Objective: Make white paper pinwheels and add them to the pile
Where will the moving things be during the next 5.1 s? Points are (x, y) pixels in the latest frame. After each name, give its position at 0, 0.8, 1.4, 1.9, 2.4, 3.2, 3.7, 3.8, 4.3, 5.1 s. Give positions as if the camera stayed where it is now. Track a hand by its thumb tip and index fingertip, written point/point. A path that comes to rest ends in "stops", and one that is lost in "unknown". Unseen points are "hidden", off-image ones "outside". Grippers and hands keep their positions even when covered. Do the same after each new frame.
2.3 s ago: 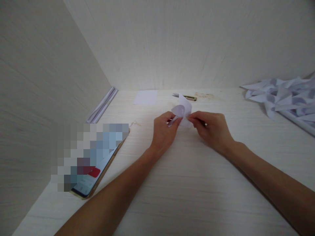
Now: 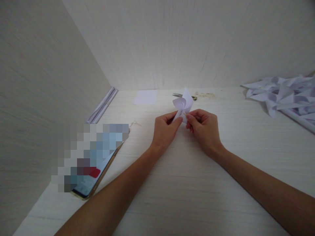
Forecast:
white paper pinwheel head: (184, 106) (194, 108) (190, 108) (187, 112) (187, 113) (186, 110) (186, 111) stops
left hand: (182, 118)/(186, 110) (185, 122)/(193, 112) (186, 122)/(192, 110) (182, 119)/(185, 110) (179, 124)/(184, 107) (172, 121)/(180, 109) (172, 121)/(182, 109) (174, 122)/(183, 109) (179, 125)/(185, 110) (179, 124)/(184, 110)

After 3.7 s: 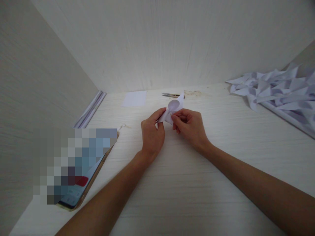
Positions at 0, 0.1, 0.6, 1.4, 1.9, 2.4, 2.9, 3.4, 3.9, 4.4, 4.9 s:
left hand: (160, 122)/(168, 109) (162, 122)/(169, 109) (167, 125)/(171, 109) (166, 124)/(170, 109) (166, 124)/(171, 110) (167, 124)/(171, 110) (167, 115)/(169, 110) (166, 113)/(164, 113) (165, 113)/(164, 113) (166, 113)/(166, 115) (167, 115)/(164, 116)

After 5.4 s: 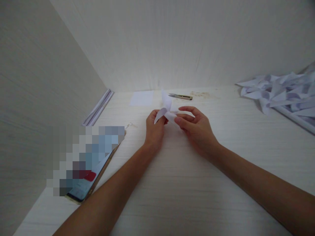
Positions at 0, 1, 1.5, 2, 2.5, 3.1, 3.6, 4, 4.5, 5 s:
white paper pinwheel head: (166, 111) (167, 111) (172, 113) (175, 115) (176, 116) (177, 117) (175, 117) (177, 118) stops
left hand: (167, 113)/(166, 116) (168, 114)/(166, 115) (172, 114)/(172, 116) (175, 115)/(176, 119) (177, 118)/(174, 119) (180, 120)/(177, 118) (178, 119)/(176, 118) (178, 119)/(181, 108) (182, 116)/(183, 114) (180, 120)/(175, 116)
right hand: (174, 118)/(180, 111) (176, 116)/(181, 111) (180, 116)/(178, 119) (181, 116)/(179, 120) (180, 116)/(181, 120) (179, 118)/(182, 122) (179, 117)/(181, 121) (194, 102)/(187, 109) (187, 114)/(183, 109) (181, 121)/(183, 109)

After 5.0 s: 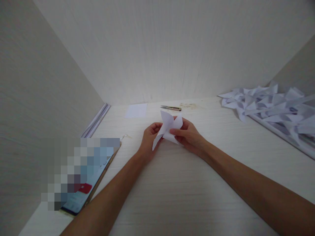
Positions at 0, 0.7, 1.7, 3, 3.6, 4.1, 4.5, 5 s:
white paper pinwheel head: (167, 128) (171, 123) (174, 120) (187, 123) (183, 118) (181, 118) (177, 119) (175, 119)
rolled white paper stick: hidden hidden hidden (154, 151) (156, 160) (155, 162) stops
left hand: (169, 131)/(165, 127) (159, 123)/(156, 121) (107, 111)/(112, 113) (162, 136)/(167, 129) (167, 143)/(170, 144) (168, 144)/(173, 141) (169, 145)/(174, 140) (170, 147)/(174, 142)
right hand: (169, 132)/(171, 121) (172, 125)/(174, 118) (174, 122)/(175, 118) (184, 122)/(183, 115) (180, 119)/(178, 115) (179, 120)/(181, 116) (176, 121)/(178, 117) (176, 120)/(177, 117)

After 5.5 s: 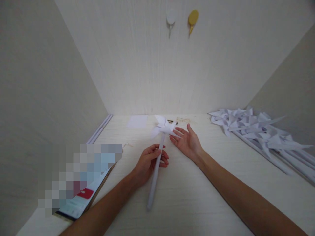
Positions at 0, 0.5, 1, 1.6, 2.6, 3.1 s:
white paper pinwheel head: (164, 128) (138, 126) (190, 124) (248, 137) (248, 141) hidden
rolled white paper stick: (157, 168) (159, 158) (221, 145) (292, 171) (288, 175) hidden
left hand: (164, 150)/(165, 148) (155, 145)/(153, 142) (162, 150)/(158, 146) (162, 151)/(160, 149) (163, 153)/(163, 151) (112, 127)/(115, 128)
right hand: (185, 122)/(179, 129) (160, 166)/(167, 165) (224, 159)/(232, 157) (298, 181)/(308, 183) (212, 153)/(211, 157) (162, 148)/(160, 151)

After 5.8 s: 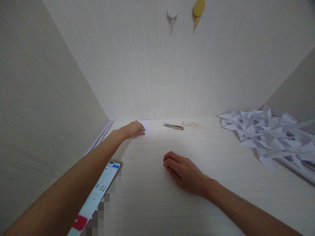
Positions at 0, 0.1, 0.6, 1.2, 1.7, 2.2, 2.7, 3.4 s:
white paper square: (144, 125) (144, 125) (144, 125) (144, 125) (144, 125) (145, 124) (144, 120) (178, 182)
right hand: (168, 166)/(164, 170) (168, 167)/(164, 171) (169, 167)/(164, 171) (169, 167)/(164, 171) (168, 167)/(164, 171) (169, 167)/(163, 171) (169, 164)/(164, 167) (196, 176)/(193, 163)

